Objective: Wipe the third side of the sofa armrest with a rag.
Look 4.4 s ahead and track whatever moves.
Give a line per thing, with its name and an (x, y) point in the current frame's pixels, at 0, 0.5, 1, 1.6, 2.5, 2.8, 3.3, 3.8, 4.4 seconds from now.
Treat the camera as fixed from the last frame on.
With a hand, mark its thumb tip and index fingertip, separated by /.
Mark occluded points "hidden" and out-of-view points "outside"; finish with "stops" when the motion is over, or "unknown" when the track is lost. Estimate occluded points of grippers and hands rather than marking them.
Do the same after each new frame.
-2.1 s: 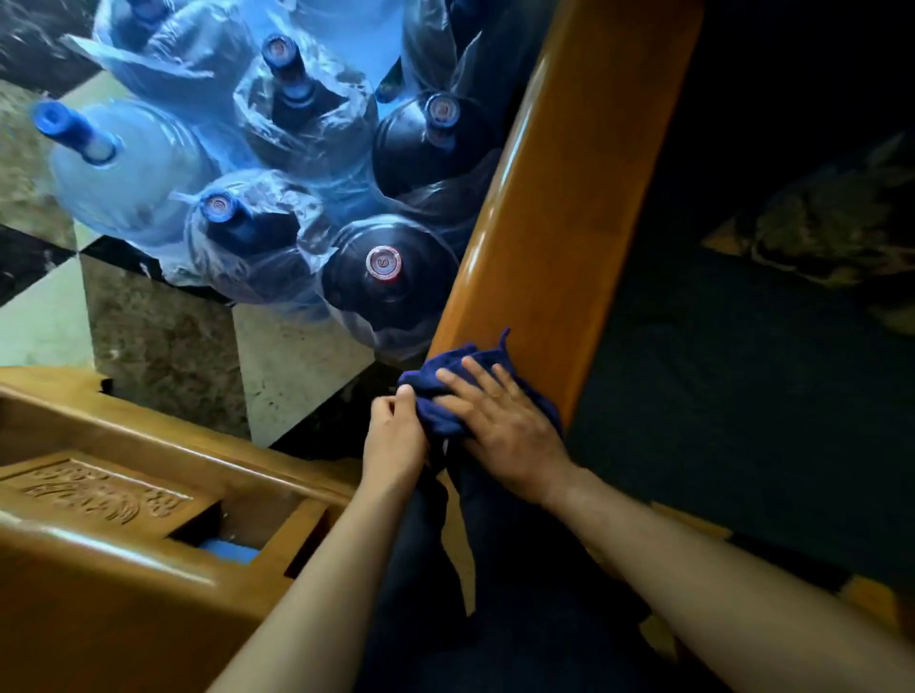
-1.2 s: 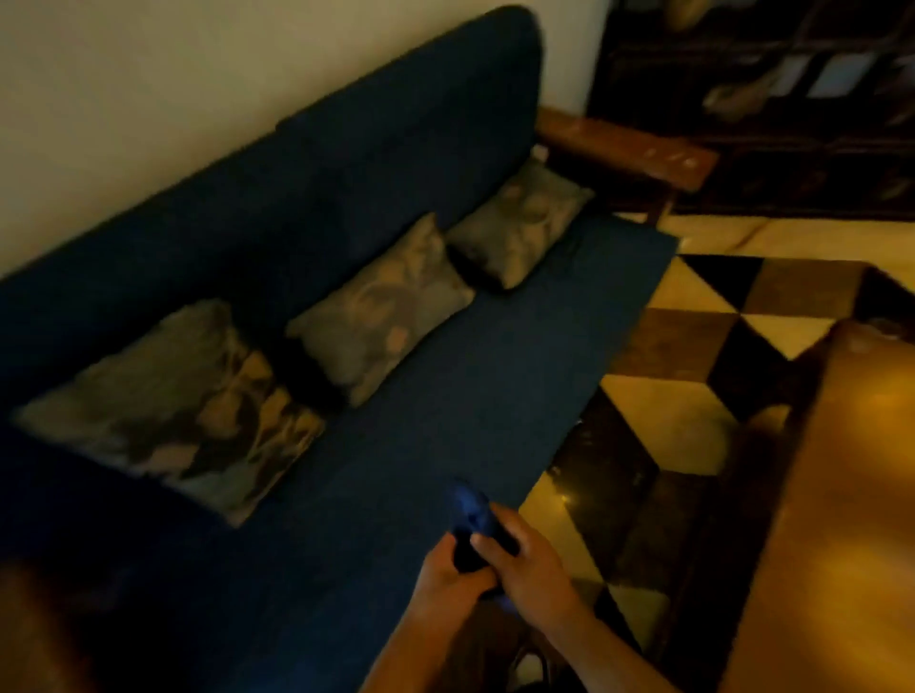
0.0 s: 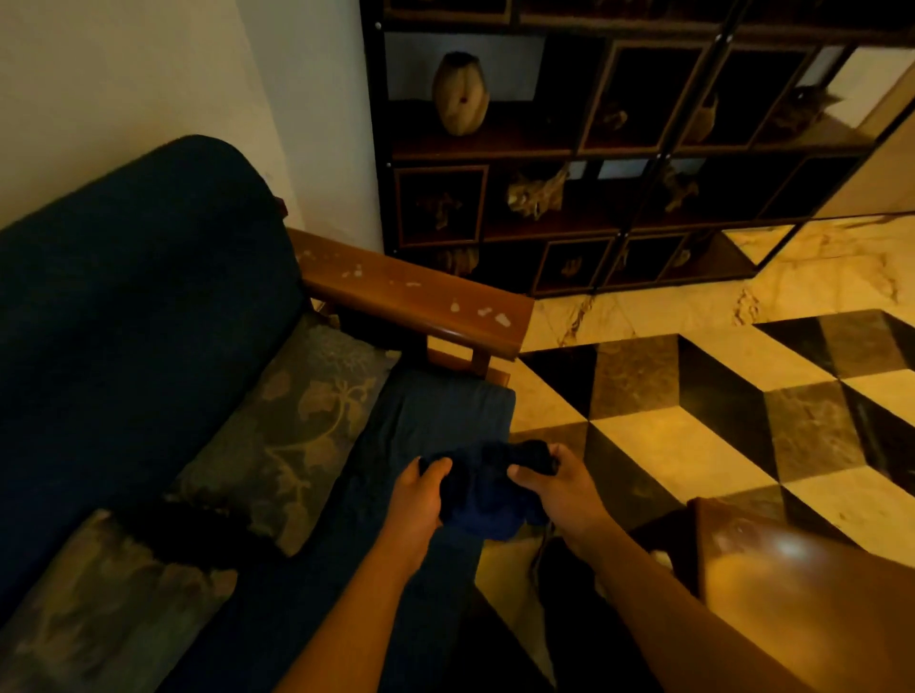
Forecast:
dark blue rag: (490, 489) (521, 341) (495, 329) (504, 312) (488, 309) (397, 287) (430, 315) (394, 284) (307, 261)
left hand: (449, 463)/(455, 456) (489, 330)/(487, 340) (450, 361)/(458, 367) (418, 347)/(434, 349) (420, 354)/(439, 353) (387, 340)/(411, 335) (375, 352)/(393, 343) (337, 318)/(351, 323) (300, 303)/(312, 313)
right hand: (510, 476)/(528, 463) (528, 335)/(539, 319) (473, 366)/(453, 338) (484, 337)/(471, 313) (483, 336)/(455, 321) (375, 293)/(362, 277) (421, 343)/(395, 339) (382, 292)/(363, 278) (285, 240)/(288, 238)

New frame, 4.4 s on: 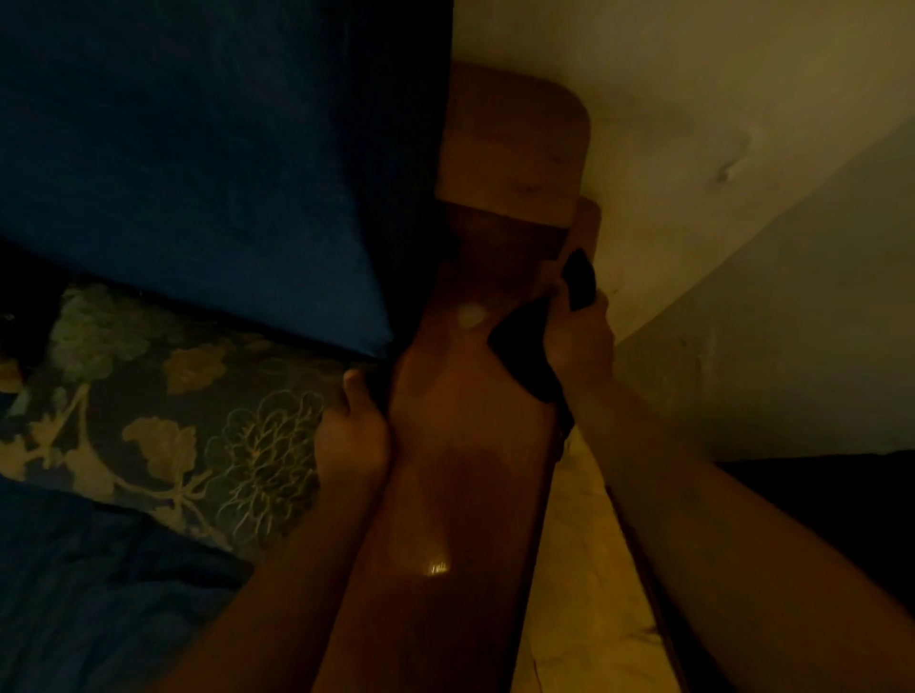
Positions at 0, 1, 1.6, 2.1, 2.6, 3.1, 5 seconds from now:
dark blue rag: (540, 340) (524, 364) (499, 355) (411, 420) outside outside hidden
left hand: (348, 371)/(375, 392) (345, 372)/(376, 386) (326, 395)/(380, 417) outside outside outside unknown
right hand: (559, 284)/(591, 286) (516, 341)/(535, 305) (475, 326)/(480, 295) (362, 421)/(396, 408) outside outside unknown

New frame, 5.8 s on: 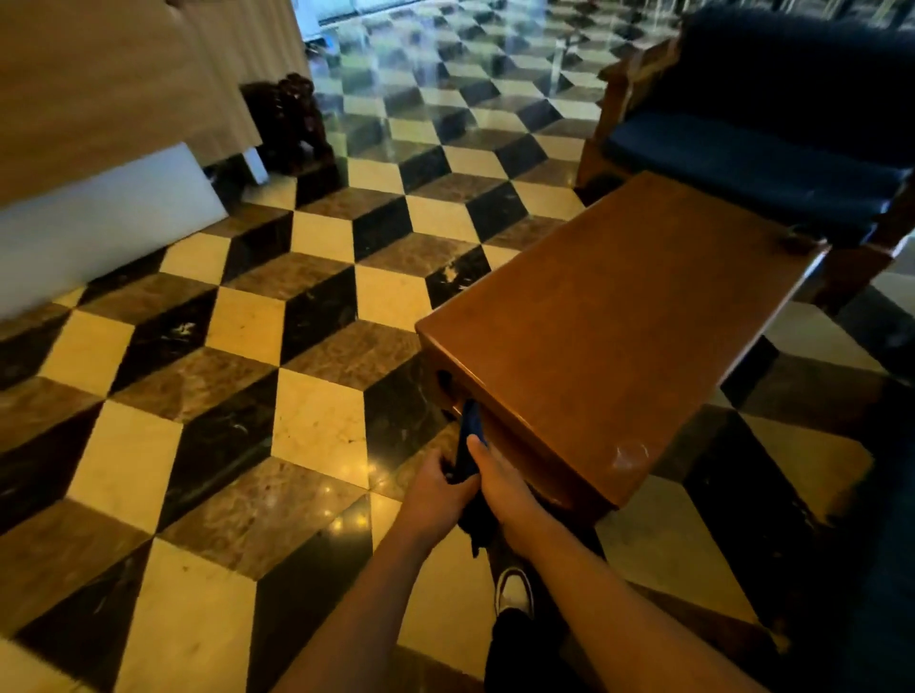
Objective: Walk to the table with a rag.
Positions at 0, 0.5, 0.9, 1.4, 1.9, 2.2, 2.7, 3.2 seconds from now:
dark blue rag: (472, 472) (366, 326) (282, 241) (322, 150) (423, 81) (495, 71) (579, 89) (636, 122)
left hand: (480, 473)/(470, 465) (345, 307)/(347, 304) (260, 222)/(276, 218) (314, 137)/(309, 148) (428, 72)/(428, 68) (494, 57)/(499, 59) (593, 76)/(594, 75) (654, 114)/(655, 115)

